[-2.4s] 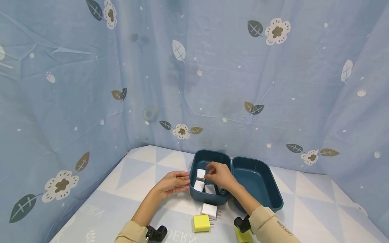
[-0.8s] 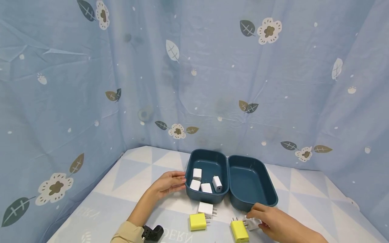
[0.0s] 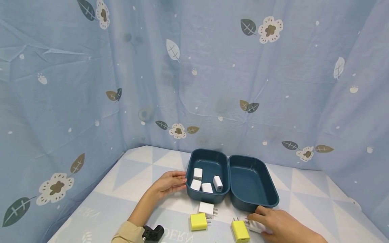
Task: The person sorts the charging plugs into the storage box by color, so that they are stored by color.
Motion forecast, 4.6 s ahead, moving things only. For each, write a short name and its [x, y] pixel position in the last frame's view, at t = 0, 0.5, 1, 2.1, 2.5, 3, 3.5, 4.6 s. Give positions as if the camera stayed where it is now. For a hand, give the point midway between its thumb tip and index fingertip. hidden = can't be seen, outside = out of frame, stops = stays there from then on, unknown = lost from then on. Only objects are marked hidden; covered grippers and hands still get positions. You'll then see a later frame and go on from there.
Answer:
white charging plug: [257, 226] [255, 225] [249, 216] [246, 203] [246, 200] [238, 190] [227, 180] [210, 167]
right hand: [251, 230] [247, 227] [245, 216] [248, 203] [249, 203] [241, 195] [228, 183] [210, 169]

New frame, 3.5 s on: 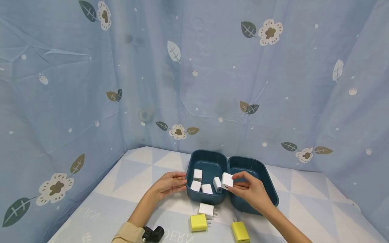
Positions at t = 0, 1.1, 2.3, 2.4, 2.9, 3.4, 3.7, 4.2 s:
white charging plug: [227, 181] [211, 168] [206, 173] [207, 173] [208, 173] [214, 177] stops
right hand: [228, 184] [210, 170] [206, 174] [207, 174] [210, 174] [210, 173] [214, 177] [210, 202]

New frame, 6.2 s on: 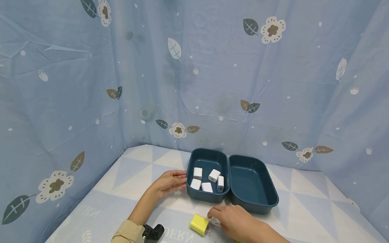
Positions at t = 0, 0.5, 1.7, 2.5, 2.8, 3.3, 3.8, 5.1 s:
white charging plug: [215, 220] [219, 218] [219, 201] [210, 177] [207, 178] [204, 179] [202, 178] [207, 166]
right hand: [213, 226] [217, 222] [218, 204] [210, 179] [206, 180] [203, 181] [202, 179] [207, 168]

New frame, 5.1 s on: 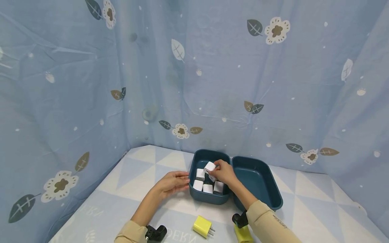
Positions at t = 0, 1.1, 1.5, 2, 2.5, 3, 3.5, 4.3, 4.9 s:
yellow charging plug: [243, 234] [243, 234] [243, 234] [243, 234] [243, 234] [243, 234] [244, 233] [250, 225] [255, 198]
right hand: [210, 169] [212, 166] [218, 170] [231, 184] [243, 206] [245, 229] [246, 232] [252, 224] [258, 198]

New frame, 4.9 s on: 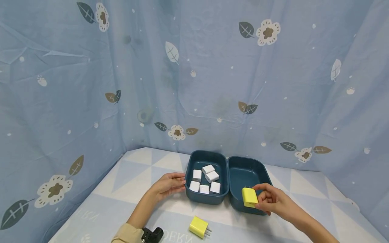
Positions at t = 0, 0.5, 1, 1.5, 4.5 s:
yellow charging plug: [250, 197] [245, 188] [241, 190] [238, 192] [238, 192]
right hand: [253, 197] [247, 188] [242, 190] [240, 191] outside

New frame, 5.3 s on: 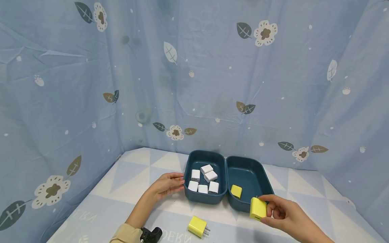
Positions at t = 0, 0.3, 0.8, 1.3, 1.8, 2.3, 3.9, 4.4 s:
yellow charging plug: [258, 209] [258, 195] [252, 190] [248, 193] stops
right hand: [258, 210] [257, 196] [250, 190] [248, 194] [247, 193] [257, 201] unknown

